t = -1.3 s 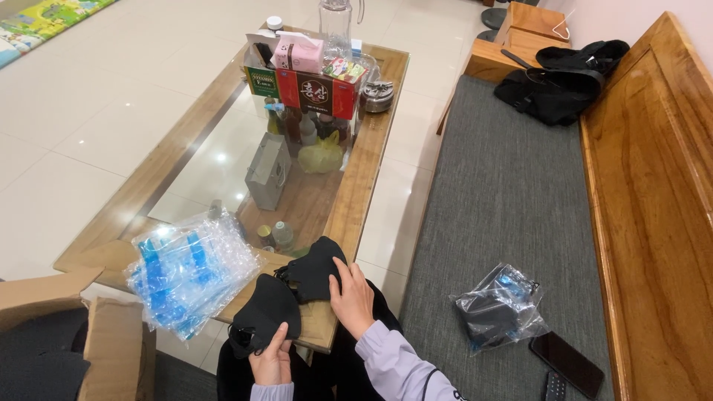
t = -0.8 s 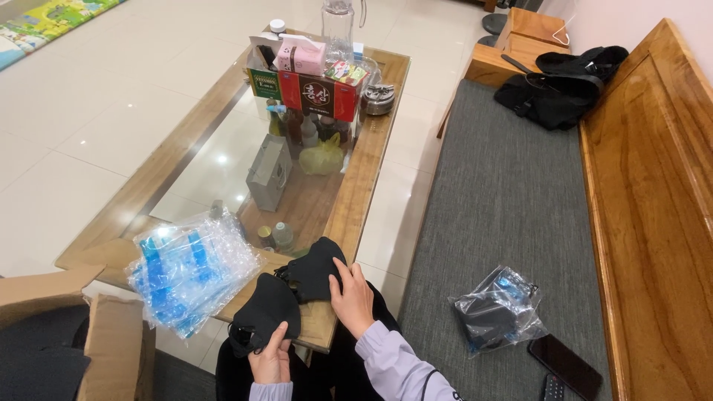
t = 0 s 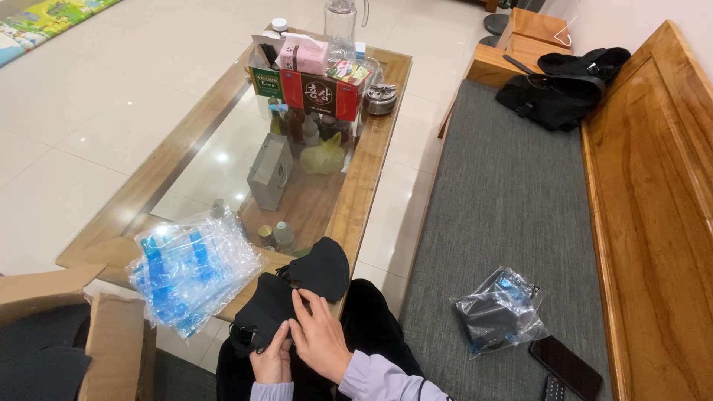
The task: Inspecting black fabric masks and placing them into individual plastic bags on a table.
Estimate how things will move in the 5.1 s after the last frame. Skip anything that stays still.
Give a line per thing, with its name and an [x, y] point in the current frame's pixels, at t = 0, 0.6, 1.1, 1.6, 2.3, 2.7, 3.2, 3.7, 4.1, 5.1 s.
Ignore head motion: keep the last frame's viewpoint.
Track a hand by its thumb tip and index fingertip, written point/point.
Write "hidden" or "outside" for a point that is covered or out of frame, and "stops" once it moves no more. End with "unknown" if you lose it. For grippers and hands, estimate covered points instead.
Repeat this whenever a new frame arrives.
black fabric mask: hidden [278, 299] [313, 274] [318, 268] [317, 268] [314, 267] [314, 266] [317, 264] [323, 259] [323, 259]
right hand: [293, 320]/[294, 292] [299, 306]/[301, 303] [334, 275]/[337, 267] [336, 276]/[343, 254] [335, 277]/[338, 260] [312, 299]/[312, 281] [332, 284]/[329, 271] [334, 284]/[334, 268] [295, 313]/[296, 290] [299, 303]/[301, 299]

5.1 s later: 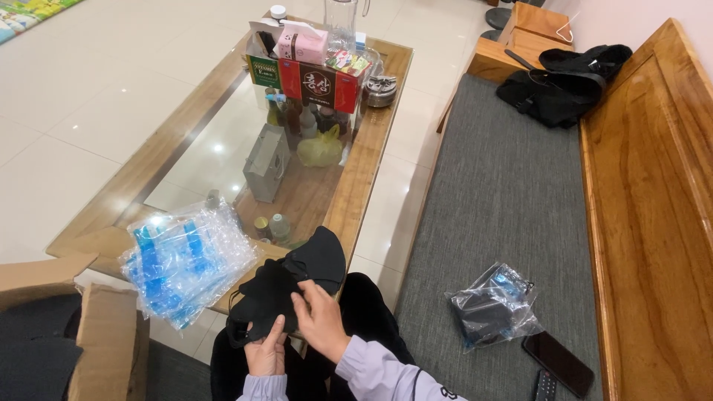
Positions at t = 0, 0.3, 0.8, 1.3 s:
black fabric mask: [271, 293] [302, 264] [313, 260] [314, 260]
right hand: [295, 295]/[297, 292] [323, 269]/[326, 271] [333, 269]/[338, 250] [333, 270]/[338, 251]

